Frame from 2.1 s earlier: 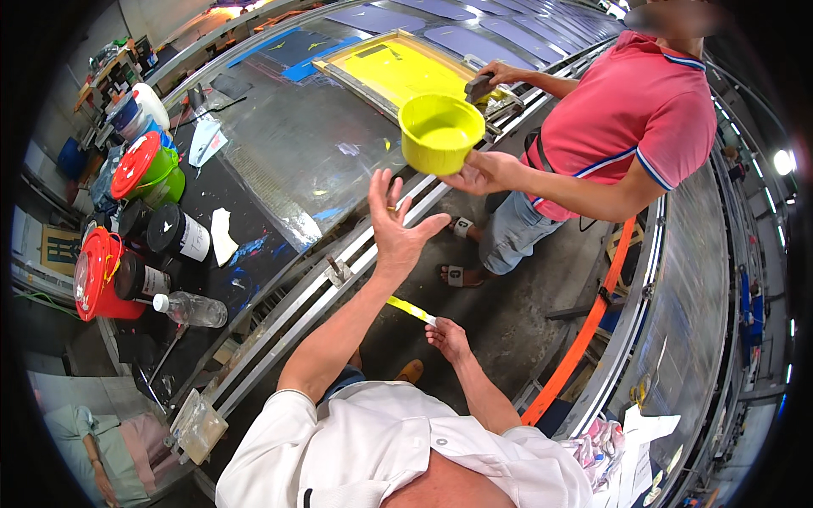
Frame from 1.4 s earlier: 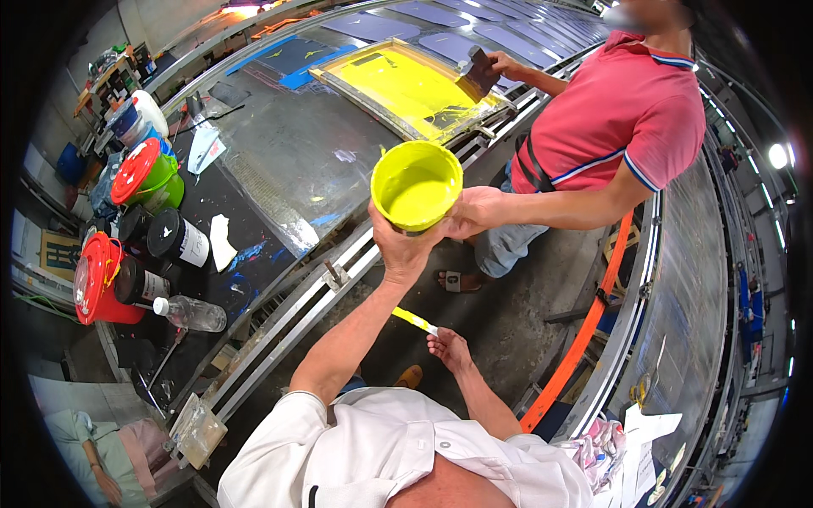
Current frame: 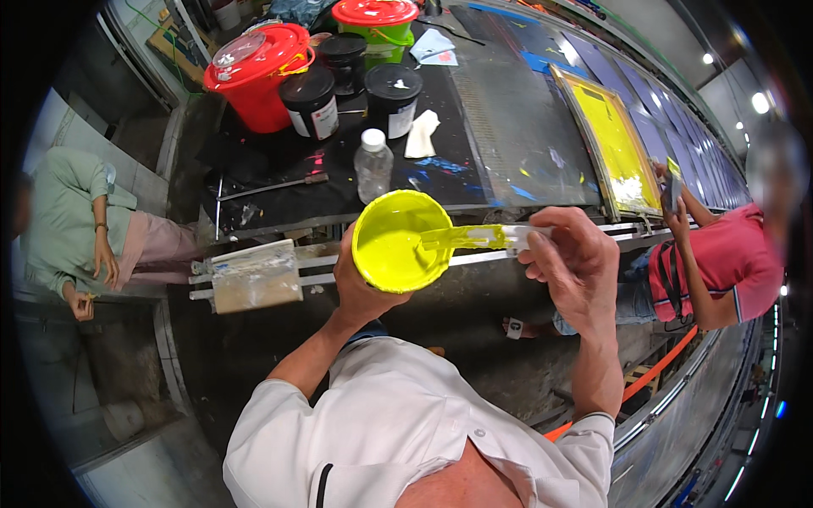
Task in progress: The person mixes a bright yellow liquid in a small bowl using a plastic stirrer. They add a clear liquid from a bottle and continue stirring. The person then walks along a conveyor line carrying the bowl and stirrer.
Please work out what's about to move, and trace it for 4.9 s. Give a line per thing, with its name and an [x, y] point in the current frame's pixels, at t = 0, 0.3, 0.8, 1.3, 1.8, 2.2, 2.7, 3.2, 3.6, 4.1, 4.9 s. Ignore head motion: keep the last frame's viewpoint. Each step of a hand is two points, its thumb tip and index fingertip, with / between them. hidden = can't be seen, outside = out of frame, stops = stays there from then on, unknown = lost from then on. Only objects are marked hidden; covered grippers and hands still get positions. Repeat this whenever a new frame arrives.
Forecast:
small bowl of yellow paint: [401, 241] [315, 216] [274, 206] [267, 175] [332, 171] [377, 146] [410, 147] [415, 149] [417, 152] [423, 153] [422, 163]
white plastic stirrer: [473, 237] [325, 185] [339, 200] [304, 202] [393, 177] [421, 138] [449, 134] [453, 133] [455, 136] stops
clear plastic bottle with white cap: [373, 168] [373, 168] [386, 178] [371, 192] [465, 128] [470, 91] [449, 82] [456, 71] [463, 69] [474, 74] [471, 69]
left hand: [417, 277]/[373, 221] [347, 263]/[299, 198] [307, 263]/[292, 230] [287, 248]/[276, 227] [350, 236]/[324, 197] [394, 198]/[355, 143] [420, 193]/[389, 132] [419, 188]/[390, 130] [423, 191]/[393, 135] [430, 190]/[399, 131] [491, 183]/[487, 164]
right hand: [531, 235]/[531, 223] [393, 198]/[397, 192] [385, 211]/[420, 164] [360, 215]/[376, 169] [449, 166]/[478, 128] [519, 122]/[491, 74] [511, 100]/[465, 72] [487, 95]/[448, 71] [488, 93]/[460, 70] [491, 99]/[469, 80] [491, 97]/[467, 75]

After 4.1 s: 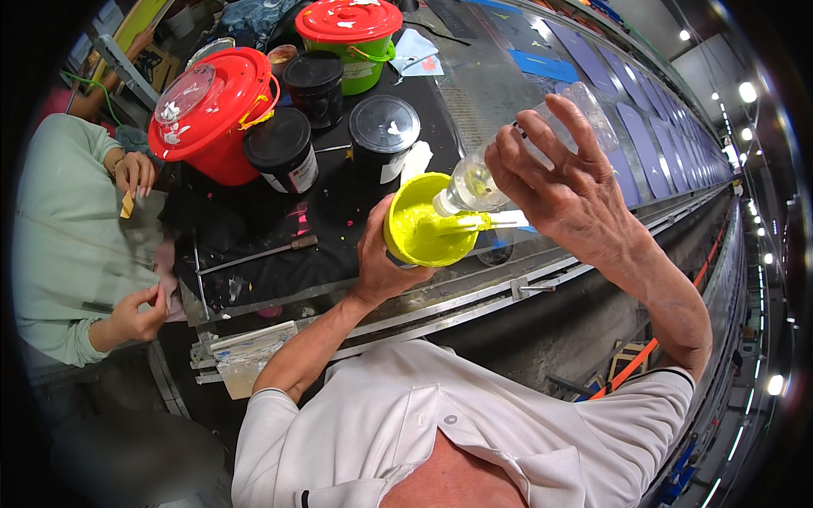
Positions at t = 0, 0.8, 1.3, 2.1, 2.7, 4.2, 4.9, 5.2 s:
small bowl of yellow paint: [431, 221] [426, 220] [424, 222] [403, 213] [412, 210] [424, 213] [429, 217] [439, 217]
white plastic stirrer: [480, 221] [477, 221] [453, 261] stops
clear plastic bottle with white cap: [514, 163] [515, 161] [525, 154] [523, 172] [523, 196] [478, 194] stops
left hand: [438, 255]/[401, 195] [503, 244]/[499, 222] [473, 225]/[480, 226] [395, 230]/[427, 227] [433, 288]/[436, 285] [449, 292]/[454, 295] [448, 274]/[449, 282] [441, 273]/[428, 282]
right hand: [521, 174]/[499, 156] [523, 177]/[499, 153] [524, 163]/[506, 143] [552, 182]/[533, 140] [513, 237]/[522, 183] [446, 215]/[467, 183] [445, 216]/[465, 184] [438, 219]/[463, 186]

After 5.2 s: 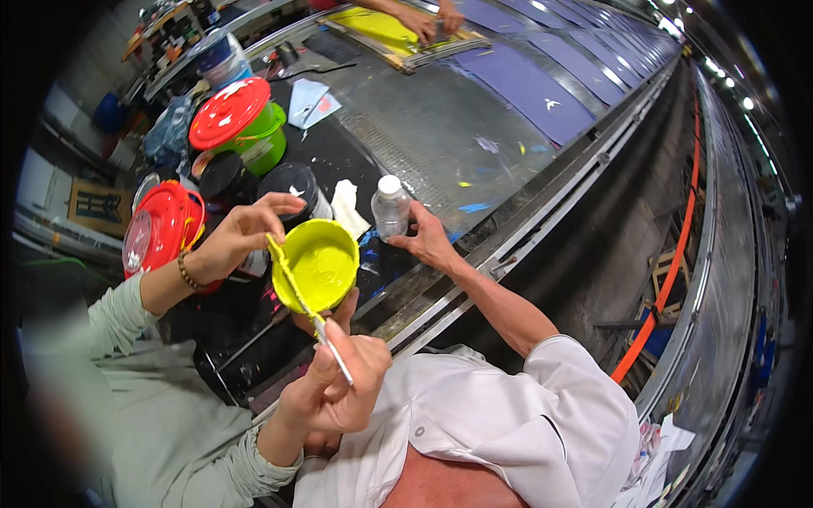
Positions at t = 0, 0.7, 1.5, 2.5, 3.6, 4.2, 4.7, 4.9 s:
small bowl of yellow paint: [315, 267] [314, 267] [325, 292] [360, 285] [397, 309] [401, 313] [399, 310] [395, 308]
white plastic stirrer: [309, 311] [309, 311] [309, 311] [398, 317] [365, 344] [408, 366] [424, 333] [428, 340]
left hand: [342, 311]/[327, 325] [328, 307]/[316, 318] [347, 320]/[355, 309] [398, 310]/[338, 295] [423, 329]/[359, 305] [431, 331]/[371, 310] [426, 327]/[373, 309] [422, 332]/[377, 308]
right hand: [389, 242]/[399, 201] [447, 269]/[450, 242] [456, 262]/[462, 248] [424, 374]/[417, 332] [419, 305]/[392, 308] [449, 319]/[431, 316] [470, 286]/[448, 290] [454, 306]/[435, 303]

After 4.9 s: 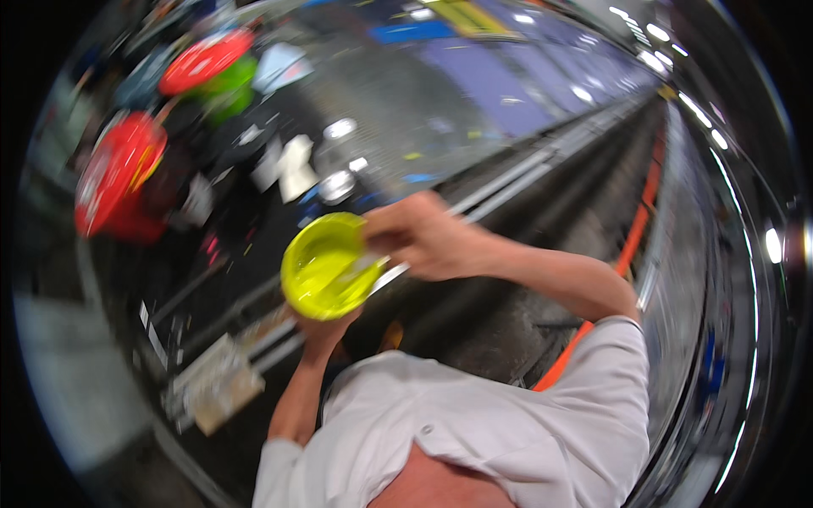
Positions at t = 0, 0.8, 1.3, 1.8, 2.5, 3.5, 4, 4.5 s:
white plastic stirrer: [360, 267] [356, 267] [354, 267] [374, 272] [369, 266] [378, 267] [378, 260] [370, 247]
left hand: [357, 294]/[312, 263] [347, 289]/[308, 263] [369, 291]/[313, 257] [374, 287]/[310, 253] [369, 289]/[307, 253] [370, 291]/[300, 256] stops
right hand: [389, 250]/[370, 245] [364, 247]/[360, 241] [395, 253]/[384, 242] [396, 243]/[392, 244] [397, 255]/[388, 246] [403, 244]/[394, 242] [409, 240]/[402, 239] [406, 230]/[396, 230]

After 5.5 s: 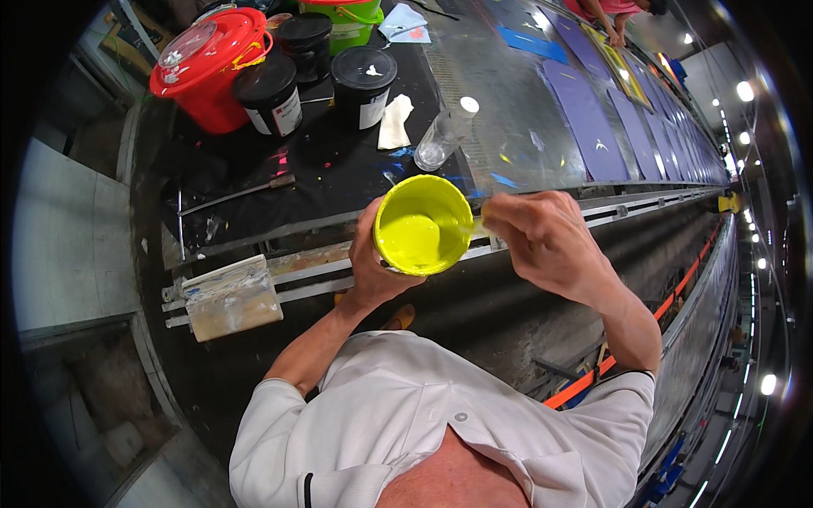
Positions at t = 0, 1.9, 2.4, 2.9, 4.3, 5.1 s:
white plastic stirrer: [475, 225] [455, 197] [474, 202] [451, 214] [447, 240] [458, 210]
right hand: [503, 224]/[495, 218] [503, 205]/[491, 196] [503, 183]/[502, 182] [492, 211]/[462, 197] [491, 225]/[480, 222] [511, 218]/[495, 206]

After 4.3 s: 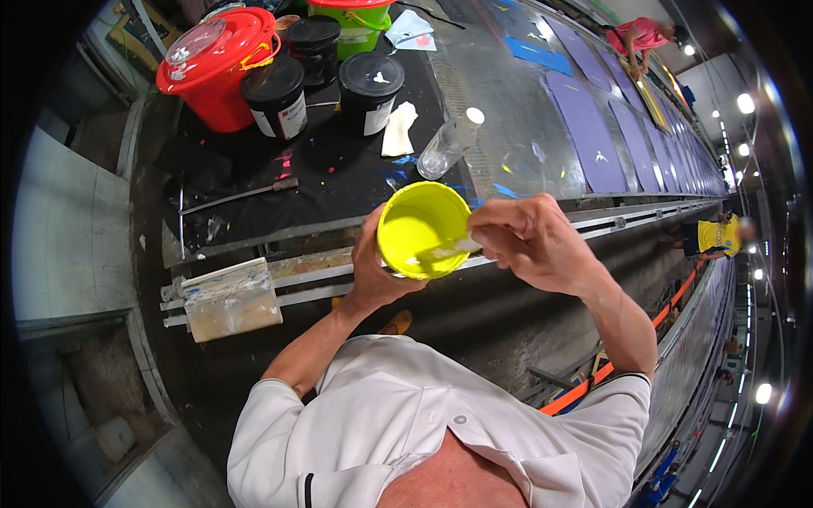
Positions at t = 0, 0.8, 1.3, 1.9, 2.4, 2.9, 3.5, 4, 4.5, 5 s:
small bowl of yellow paint: [424, 231] [425, 229] [426, 234] [424, 230] [421, 227] [428, 229] [422, 228] [437, 242] [424, 232] [411, 232]
white plastic stirrer: [450, 249] [460, 219] [458, 257] [452, 206] [465, 250] [445, 195] [465, 248] [444, 207] [435, 207] [448, 251]
left hand: [433, 268]/[396, 207] [432, 268]/[393, 207] [432, 272]/[396, 209] [432, 268]/[390, 206] [428, 263]/[387, 203] [432, 267]/[395, 203] [431, 266]/[388, 203] [436, 276]/[404, 209] [432, 270]/[393, 208] [422, 268]/[379, 210]
right hand: [493, 235]/[482, 231] [512, 228]/[497, 216] [492, 236]/[485, 231] [495, 219]/[484, 210] [500, 235]/[487, 230] [499, 202]/[481, 195] [502, 232]/[494, 229] [476, 191]/[472, 189] [479, 218]/[470, 205] [499, 232]/[484, 229]

